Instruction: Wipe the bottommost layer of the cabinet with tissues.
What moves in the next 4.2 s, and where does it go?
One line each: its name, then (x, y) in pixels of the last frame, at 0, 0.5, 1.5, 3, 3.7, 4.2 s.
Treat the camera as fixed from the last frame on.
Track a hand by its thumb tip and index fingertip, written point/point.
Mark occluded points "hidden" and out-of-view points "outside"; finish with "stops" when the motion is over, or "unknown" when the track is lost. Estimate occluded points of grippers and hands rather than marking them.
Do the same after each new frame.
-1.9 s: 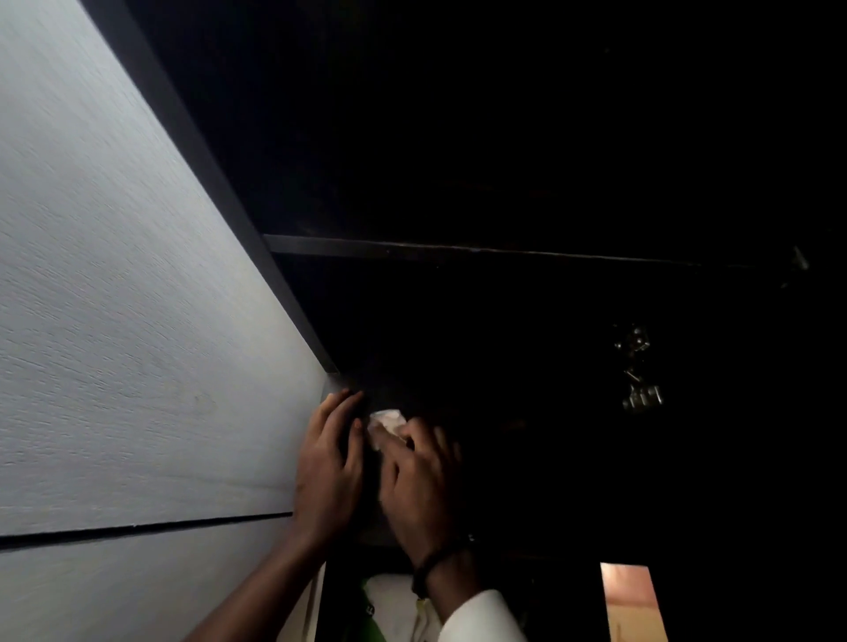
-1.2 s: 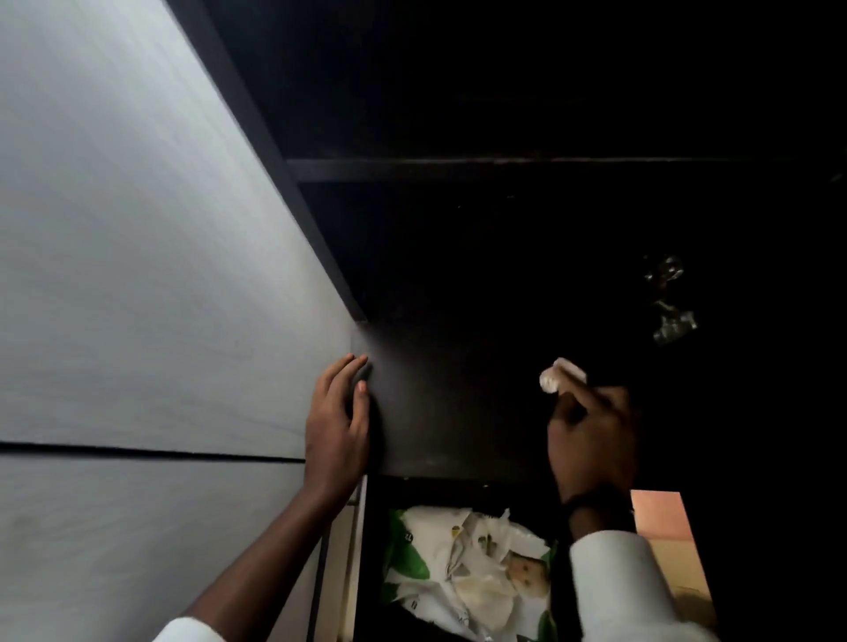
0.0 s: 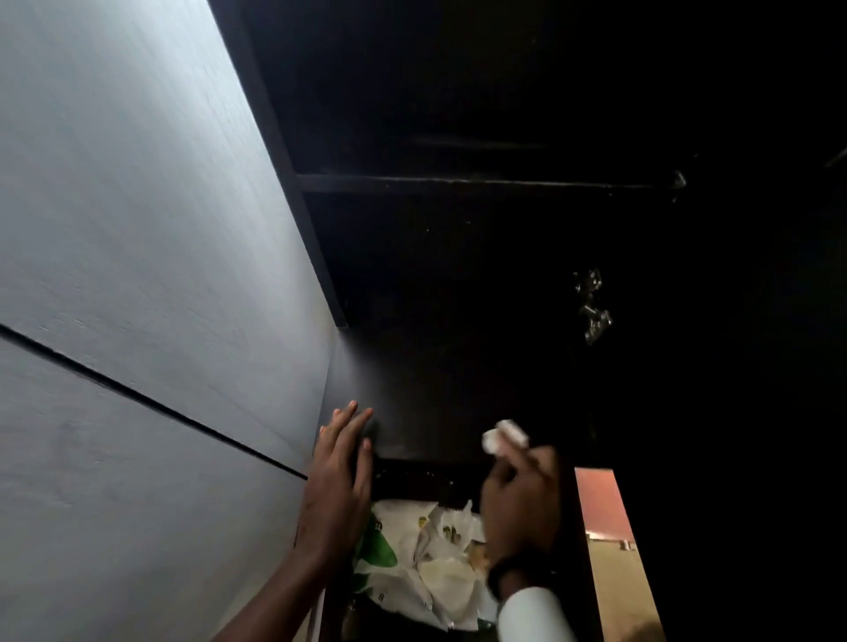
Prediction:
crumpled white tissue: (504, 437) (470, 405) (482, 341) (386, 432) (387, 430) outside
left hand: (367, 445)/(369, 408) (361, 429)/(365, 398) (365, 414)/(367, 387) (383, 451)/(390, 419) (356, 419)/(359, 389) unknown
right hand: (508, 465)/(499, 450) (475, 424)/(463, 405) (483, 357)/(470, 344) (391, 464)/(385, 456) (392, 426)/(381, 421) unknown

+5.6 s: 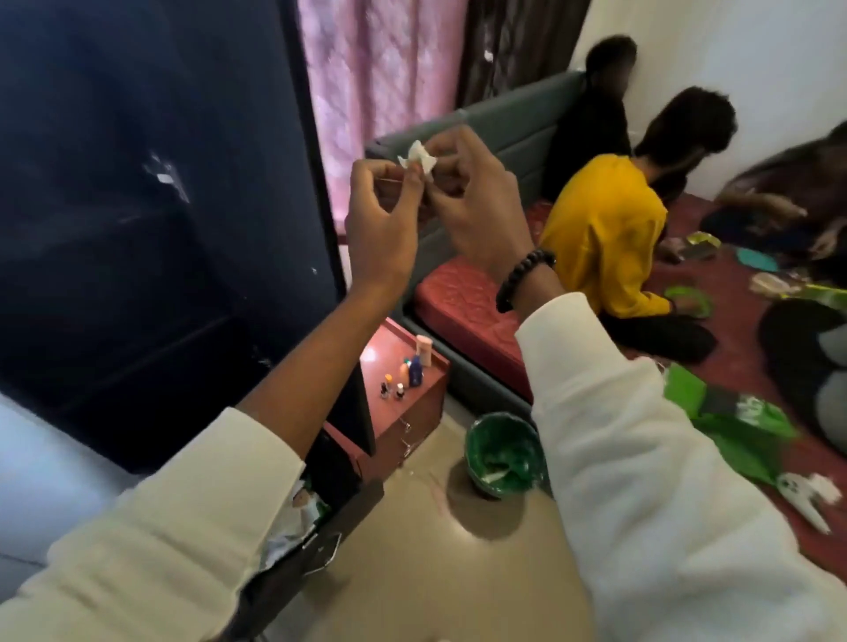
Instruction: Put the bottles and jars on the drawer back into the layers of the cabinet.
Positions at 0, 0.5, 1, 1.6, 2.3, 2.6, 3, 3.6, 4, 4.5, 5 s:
crumpled white tissue: (418, 160) (529, 389) (496, 465) (487, 468) stops
blue Nivea lotion bottle: (416, 372) (416, 372) (416, 372) (416, 372) (418, 368) (428, 336) (444, 252) (363, 209) outside outside outside
pink Vaseline lotion bottle: (423, 351) (423, 351) (423, 351) (423, 351) (422, 347) (441, 315) (457, 228) (410, 162) (27, 40) outside outside
left hand: (416, 160)/(404, 173) (545, 371)/(540, 369) (510, 436)/(505, 434) (429, 358)/(417, 347) (421, 367)/(417, 361) (434, 335)/(427, 329) (451, 236)/(439, 229) (370, 137)/(354, 119) outside outside outside
right hand: (421, 173)/(428, 158) (548, 374)/(542, 365) (515, 440)/(510, 431) (449, 362)/(445, 349) (424, 343)/(425, 337) (444, 317)/(441, 308) (457, 230)/(454, 221) (399, 131)/(402, 124) (5, 35)/outside outside outside

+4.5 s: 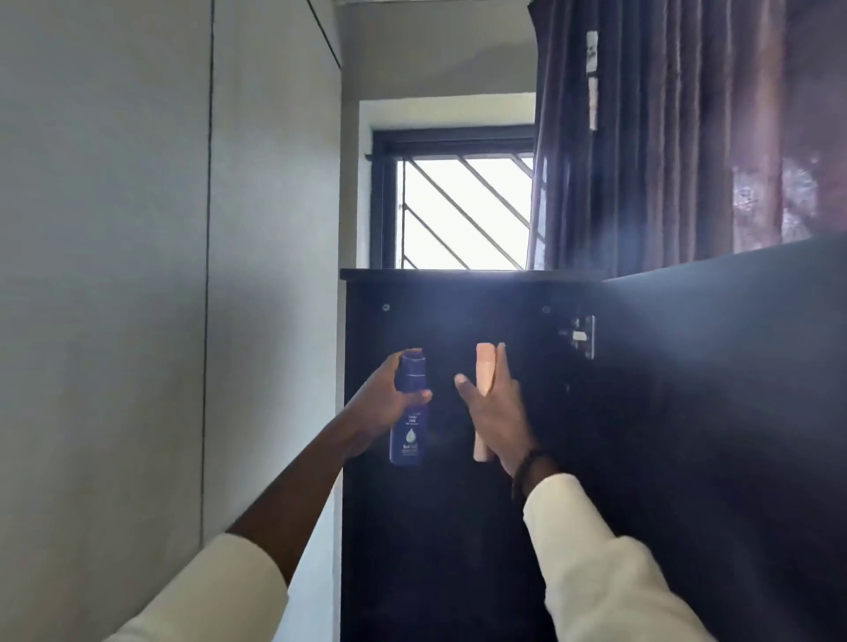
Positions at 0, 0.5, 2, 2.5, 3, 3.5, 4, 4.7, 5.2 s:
blue Nivea lotion bottle: (409, 410) (422, 391) stops
pink Vaseline lotion bottle: (484, 401) (464, 385) stops
left hand: (433, 393)/(422, 358) (434, 376)/(426, 356) (418, 400)/(399, 373) (478, 434)/(475, 420) outside outside outside outside outside
right hand: (459, 373)/(502, 341) (433, 367)/(470, 364) (473, 405)/(487, 390) (512, 410)/(514, 405) outside outside outside outside outside

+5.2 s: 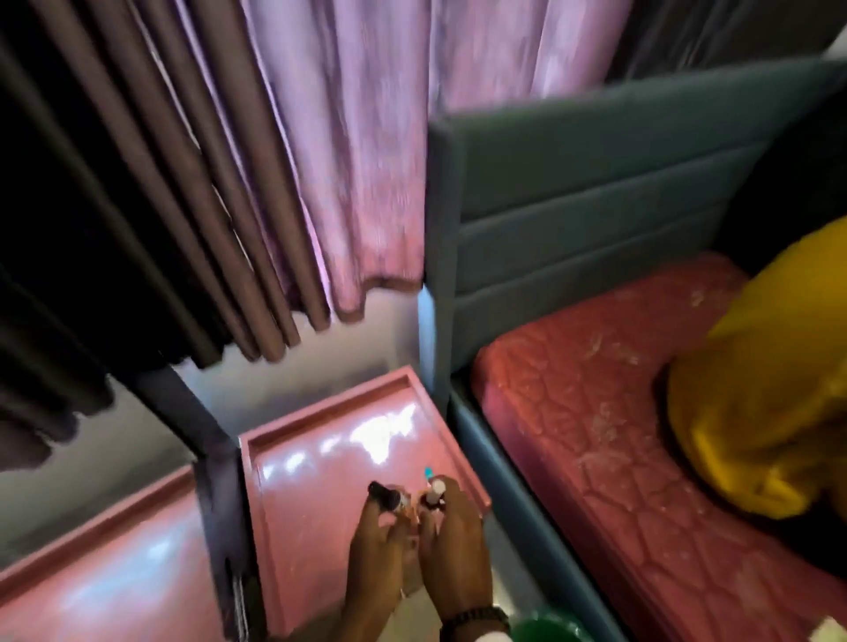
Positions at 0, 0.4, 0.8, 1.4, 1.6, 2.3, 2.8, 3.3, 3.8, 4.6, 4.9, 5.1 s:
nail polish bottle with black cap: (389, 499) (216, 464) hidden hidden outside outside outside outside stops
dark nail polish bottle with white cap: (435, 494) (443, 424) hidden hidden outside outside outside stops
peach egg-shaped bottle: (411, 505) (411, 505) (411, 505) (411, 505) (411, 505) (411, 505) (411, 505) (411, 505) (409, 505) (406, 504) (425, 497) (442, 495)
left hand: (412, 510)/(408, 497) (244, 620)/(314, 487) unknown
right hand: (425, 511)/(423, 482) (388, 539)/(400, 314) unknown

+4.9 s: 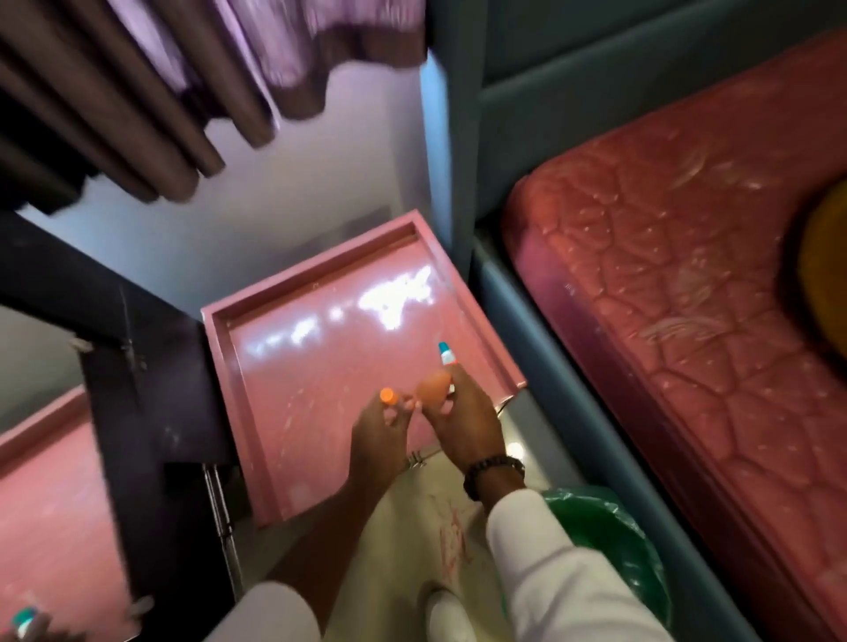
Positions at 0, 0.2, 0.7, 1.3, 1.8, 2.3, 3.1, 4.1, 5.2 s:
small vial with orange cap: (389, 401) (392, 409) hidden hidden hidden outside outside stops
peach egg-shaped bottle: (434, 388) (455, 400) hidden hidden hidden outside outside stops
left hand: (414, 413)/(411, 406) (417, 437)/(419, 427) unknown
right hand: (423, 397)/(432, 379) (425, 429)/(444, 397) unknown

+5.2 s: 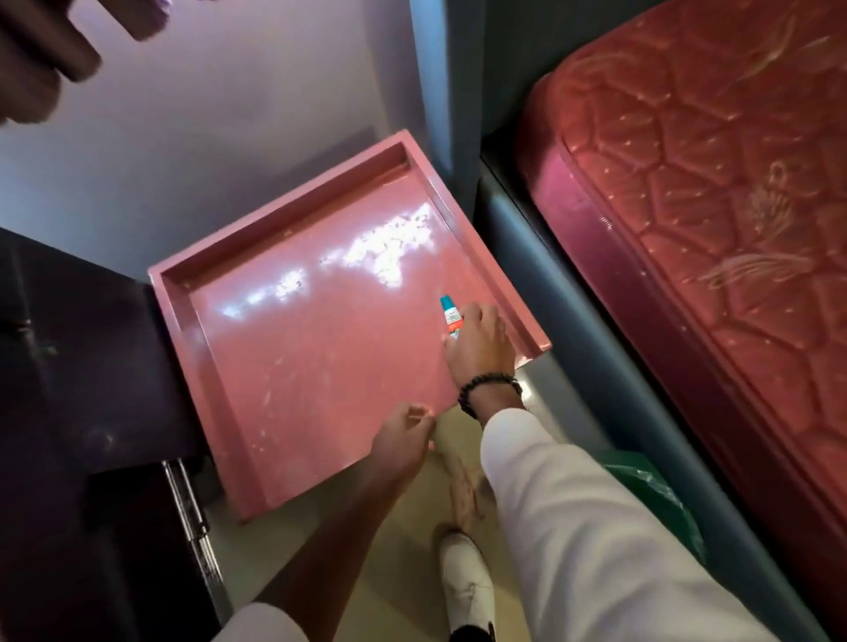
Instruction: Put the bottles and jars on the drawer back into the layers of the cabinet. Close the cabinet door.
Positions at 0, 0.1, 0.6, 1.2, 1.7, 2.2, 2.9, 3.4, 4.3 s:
small white tube with teal cap: (453, 318) (442, 322) (486, 430) hidden hidden outside outside outside outside
left hand: (432, 415)/(435, 419) (430, 418)/(433, 422) (447, 568)/(463, 591) unknown
right hand: (443, 334)/(464, 317) (443, 332)/(458, 323) (458, 451)/(483, 478) unknown

